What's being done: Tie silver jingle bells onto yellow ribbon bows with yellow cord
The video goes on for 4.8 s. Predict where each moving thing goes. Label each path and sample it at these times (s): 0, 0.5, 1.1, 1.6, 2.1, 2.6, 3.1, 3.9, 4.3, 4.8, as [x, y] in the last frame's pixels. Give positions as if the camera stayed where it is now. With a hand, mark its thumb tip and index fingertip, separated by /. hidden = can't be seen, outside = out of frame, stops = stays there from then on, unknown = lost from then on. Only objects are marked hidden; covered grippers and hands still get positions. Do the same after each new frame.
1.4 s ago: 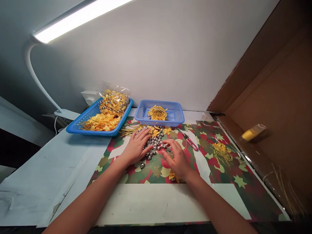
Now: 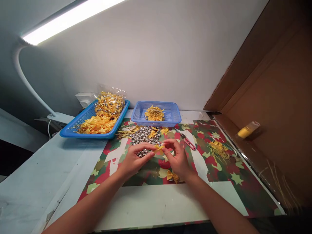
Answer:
yellow ribbon bow: [159, 149] [157, 154] [154, 158] [154, 160] [154, 169] hidden hidden hidden hidden hidden
yellow ribbon bow: hidden hidden hidden hidden hidden [155, 130] [154, 132] [153, 150] [156, 158] [154, 164]
left hand: [154, 153]/[156, 152] [153, 156]/[153, 157] [151, 157]/[148, 160] [152, 157]/[149, 161] [153, 163]/[149, 168] [105, 124]/[103, 126] [106, 128]/[100, 124] [151, 150]/[152, 148] [155, 156]/[154, 153] [154, 160]/[154, 160]
right hand: [163, 148]/[163, 143] [158, 153]/[159, 154] [159, 158]/[156, 161] [157, 161]/[157, 162] [155, 166]/[160, 170] [167, 145]/[166, 139] [156, 136]/[153, 135] [157, 151]/[156, 146] [158, 153]/[159, 151] [159, 163]/[158, 164]

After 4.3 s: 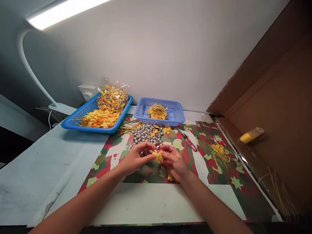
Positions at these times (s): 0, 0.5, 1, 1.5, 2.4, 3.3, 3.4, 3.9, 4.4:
yellow ribbon bow: [158, 157] [157, 162] [154, 166] [156, 170] hidden hidden hidden hidden hidden
yellow ribbon bow: [154, 133] [154, 133] [154, 133] [154, 133] [154, 133] [154, 152] [154, 151] [157, 151] [156, 154]
left hand: [157, 155]/[156, 151] [156, 159]/[156, 158] [155, 163]/[153, 163] [156, 166]/[152, 167] [115, 124]/[112, 121] [153, 150]/[155, 147] [152, 150]/[153, 145] [156, 151]/[156, 153] [154, 149]/[154, 146]
right hand: [161, 152]/[161, 149] [161, 162]/[160, 163] [157, 165]/[160, 165] [157, 165]/[162, 169] [158, 143]/[156, 139] [157, 152]/[160, 148] [158, 151]/[161, 148] stops

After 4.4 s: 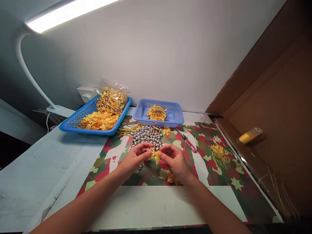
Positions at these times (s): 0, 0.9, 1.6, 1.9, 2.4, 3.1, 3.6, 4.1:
yellow ribbon bow: [156, 155] [154, 160] [155, 168] [154, 169] [121, 131] hidden hidden hidden
left hand: [153, 151]/[153, 148] [152, 154]/[157, 155] [152, 161]/[151, 164] [153, 161]/[150, 167] [121, 131]/[120, 135] [137, 139]/[137, 136] [149, 161]/[158, 148] [156, 201]/[175, 179]
right hand: [159, 153]/[160, 151] [157, 160]/[158, 161] [158, 162]/[158, 165] [158, 164]/[159, 168] [171, 148]/[170, 150] [174, 142]/[176, 150] [170, 138]/[169, 132] [169, 133]/[168, 134]

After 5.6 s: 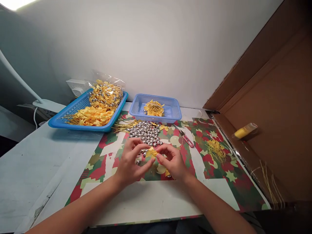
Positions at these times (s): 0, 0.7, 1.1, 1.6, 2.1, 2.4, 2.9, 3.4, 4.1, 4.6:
yellow ribbon bow: [152, 153] [153, 156] [154, 161] [154, 163] [153, 163] [153, 165] [152, 170] [152, 167] hidden hidden
yellow ribbon bow: hidden hidden hidden hidden hidden hidden hidden hidden [165, 127] [150, 141]
left hand: [151, 155]/[151, 150] [152, 152]/[152, 147] [149, 158]/[151, 160] [151, 160]/[148, 165] [150, 162]/[149, 166] [149, 163]/[148, 167] [150, 164]/[147, 169] [151, 159]/[147, 164] [114, 125]/[112, 121] [148, 145]/[146, 142]
right hand: [156, 155]/[156, 153] [156, 156]/[157, 154] [158, 158]/[157, 157] [160, 162]/[157, 164] [158, 163]/[157, 164] [157, 165]/[159, 166] [154, 170]/[160, 170] [155, 166]/[158, 167] [165, 135]/[163, 129] [156, 150]/[148, 146]

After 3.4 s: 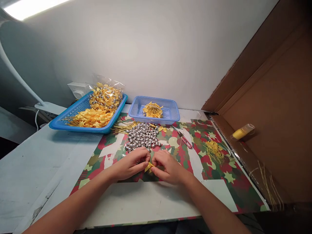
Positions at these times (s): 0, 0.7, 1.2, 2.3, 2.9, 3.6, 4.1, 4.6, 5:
yellow ribbon bow: hidden [163, 128] [148, 142] [149, 159] [150, 165] [150, 166] [147, 166] hidden hidden
yellow ribbon bow: hidden hidden hidden hidden hidden hidden hidden [153, 126] [145, 133]
left hand: [149, 159]/[145, 165] [113, 126]/[111, 122] [146, 146]/[144, 143] [148, 155]/[149, 159] [146, 163]/[146, 164] [147, 162]/[146, 165] [147, 161]/[142, 166] [120, 131]/[119, 129] [139, 142]/[137, 137]
right hand: [153, 167]/[156, 167] [163, 136]/[162, 131] [154, 150]/[146, 146] [153, 160]/[154, 163] [150, 162]/[154, 167] [151, 162]/[154, 166] [151, 165]/[155, 169] [153, 135]/[152, 130] [154, 137]/[149, 134]

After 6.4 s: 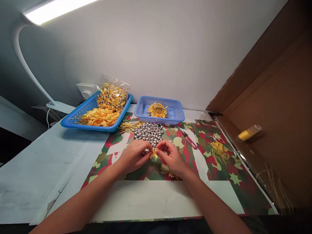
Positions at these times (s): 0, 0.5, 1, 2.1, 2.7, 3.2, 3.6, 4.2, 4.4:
yellow ribbon bow: hidden hidden hidden [139, 125] [155, 145] [156, 149] [158, 148] [157, 151] [156, 151]
left hand: [151, 152]/[151, 155] [150, 154]/[149, 158] [150, 154]/[149, 157] [140, 123]/[139, 124] [153, 142]/[150, 144] [154, 149]/[152, 145] [153, 149]/[156, 147] [154, 152]/[153, 156] [155, 153]/[154, 157]
right hand: [156, 150]/[156, 149] [157, 157]/[157, 158] [158, 159]/[159, 160] [161, 151]/[157, 143] [161, 145]/[156, 140] [158, 149]/[159, 149] [157, 150]/[154, 148] [161, 152]/[156, 154] [160, 152]/[157, 154]

